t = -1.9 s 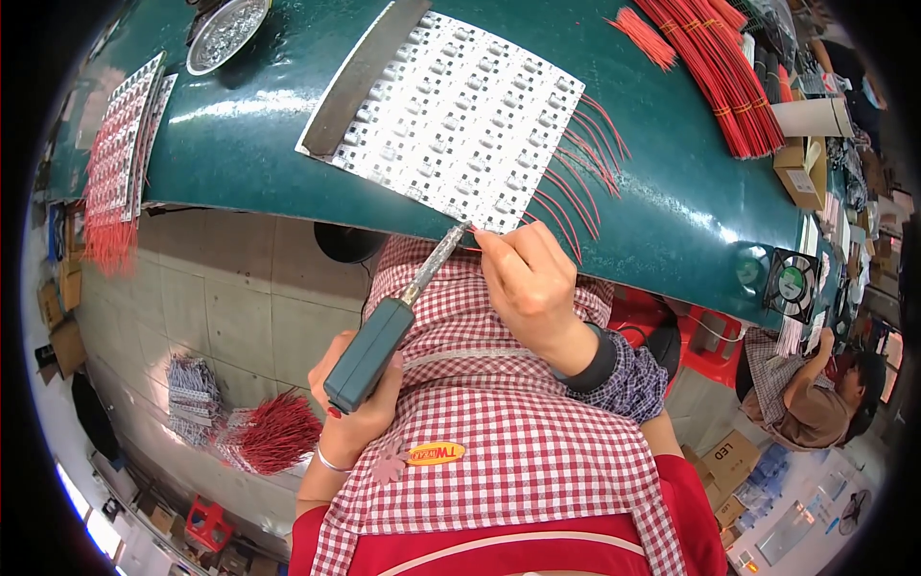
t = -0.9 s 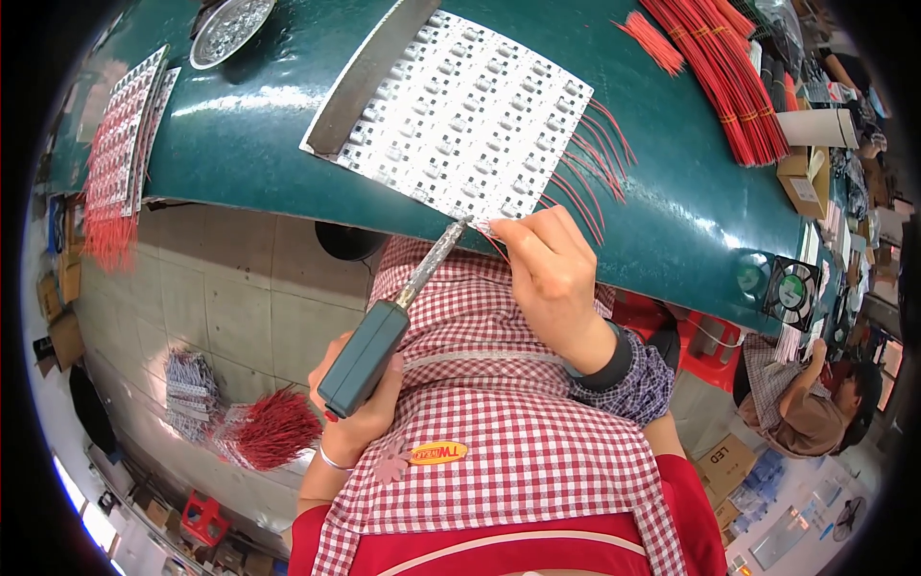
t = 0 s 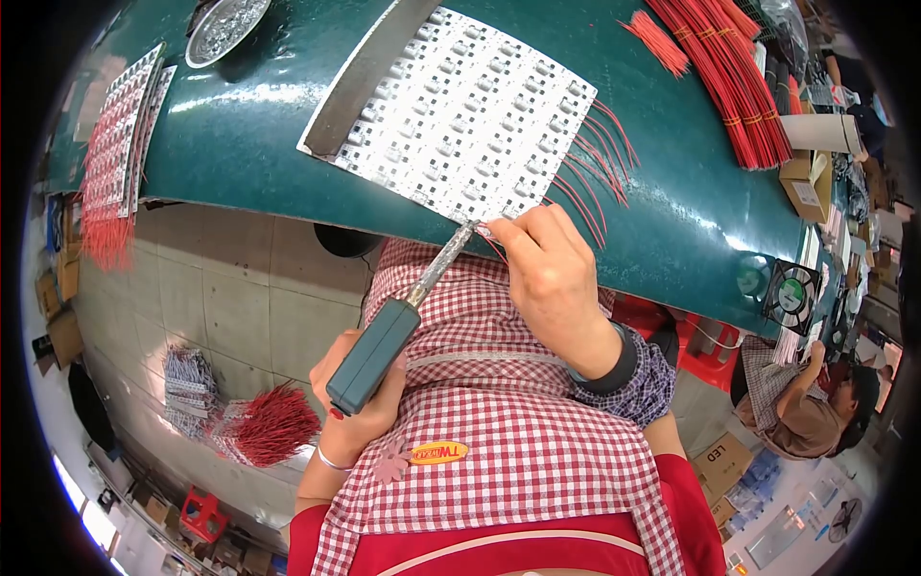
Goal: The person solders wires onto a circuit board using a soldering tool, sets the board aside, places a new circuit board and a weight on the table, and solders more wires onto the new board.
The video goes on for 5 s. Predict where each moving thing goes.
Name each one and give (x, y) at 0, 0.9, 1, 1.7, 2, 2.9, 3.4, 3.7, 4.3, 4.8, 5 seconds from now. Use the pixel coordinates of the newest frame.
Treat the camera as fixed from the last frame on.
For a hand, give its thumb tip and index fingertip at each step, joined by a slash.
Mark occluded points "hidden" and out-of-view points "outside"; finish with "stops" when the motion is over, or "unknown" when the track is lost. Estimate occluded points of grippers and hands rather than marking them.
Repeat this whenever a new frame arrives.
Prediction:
dark green soldering gun: (389, 331) (383, 324) (386, 320) (395, 314) (369, 329) (383, 318) (393, 312) (395, 312) (373, 326) (364, 307) (340, 274)
few short red wires: (485, 228) (498, 217) (498, 217) (493, 216) (494, 217) (501, 206) (501, 205) (502, 204) (502, 203) (510, 207) (532, 226)
left hand: (395, 359)/(388, 344) (396, 356)/(384, 335) (397, 351)/(387, 330) (397, 344)/(391, 329) (389, 350)/(379, 332) (395, 344)/(382, 323) (401, 338)/(393, 320) (400, 339)/(397, 324) (395, 350)/(386, 329) (393, 337)/(378, 309) (378, 321)/(342, 265)
right hand: (511, 246)/(499, 227) (512, 237)/(510, 214) (510, 236)/(509, 215) (507, 236)/(506, 216) (507, 237)/(505, 217) (527, 223)/(519, 204) (527, 215)/(515, 203) (525, 215)/(513, 203) (524, 220)/(516, 206) (541, 215)/(528, 200) (622, 126)/(616, 112)

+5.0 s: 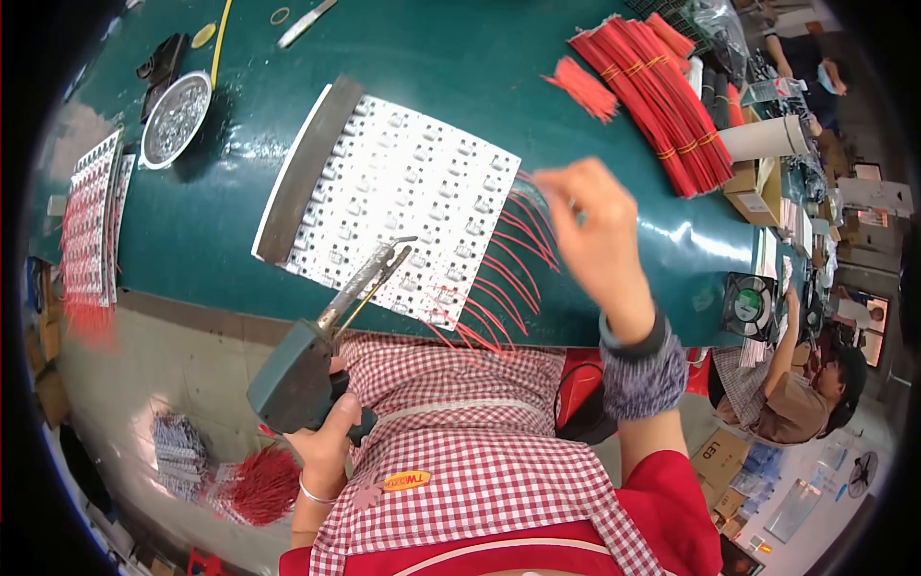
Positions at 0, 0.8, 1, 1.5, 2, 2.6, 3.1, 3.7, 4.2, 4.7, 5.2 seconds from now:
dark green soldering gun: (308, 360) (316, 343) (319, 343) (321, 345) (318, 348) (341, 363) (360, 368) (345, 382) (346, 372) (357, 367) (358, 375)
small bunch of short red wires: hidden (587, 86) (589, 85) (590, 88) (559, 137) (440, 282) (440, 281) (438, 280) (445, 278) stops
left hand: (347, 399)/(309, 351) (355, 384)/(314, 333) (356, 385)/(318, 334) (359, 386)/(321, 336) (357, 394)/(321, 342) (366, 398)/(353, 376) (368, 399)/(359, 382) (358, 408)/(350, 388) (363, 403)/(350, 382) (369, 398)/(359, 379) (367, 400)/(360, 386)
right hand: (550, 191)/(543, 179) (587, 84)/(591, 82) (589, 85)/(591, 80) (605, 102)/(598, 90) (583, 145)/(571, 143) (458, 294)/(452, 282) (458, 296)/(452, 278) (459, 297)/(453, 279) (468, 290)/(459, 275) stops

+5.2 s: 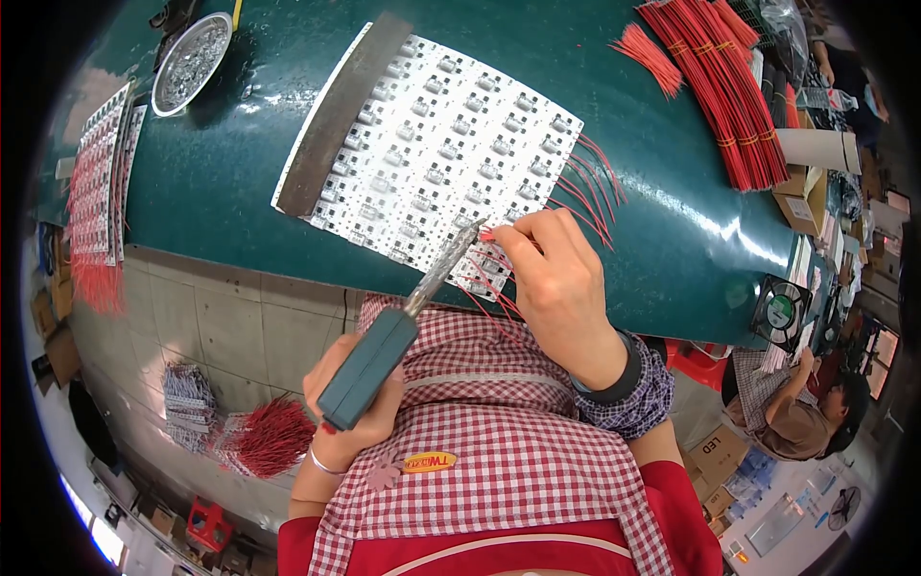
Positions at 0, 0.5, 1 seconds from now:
small bunch of short red wires: (488, 236) (494, 225) (495, 218)
left hand: (391, 370)/(384, 355) (384, 371)/(373, 347) (396, 358)/(391, 335)
right hand: (512, 259)/(505, 234) (517, 247)/(511, 225) (515, 240)/(504, 219)

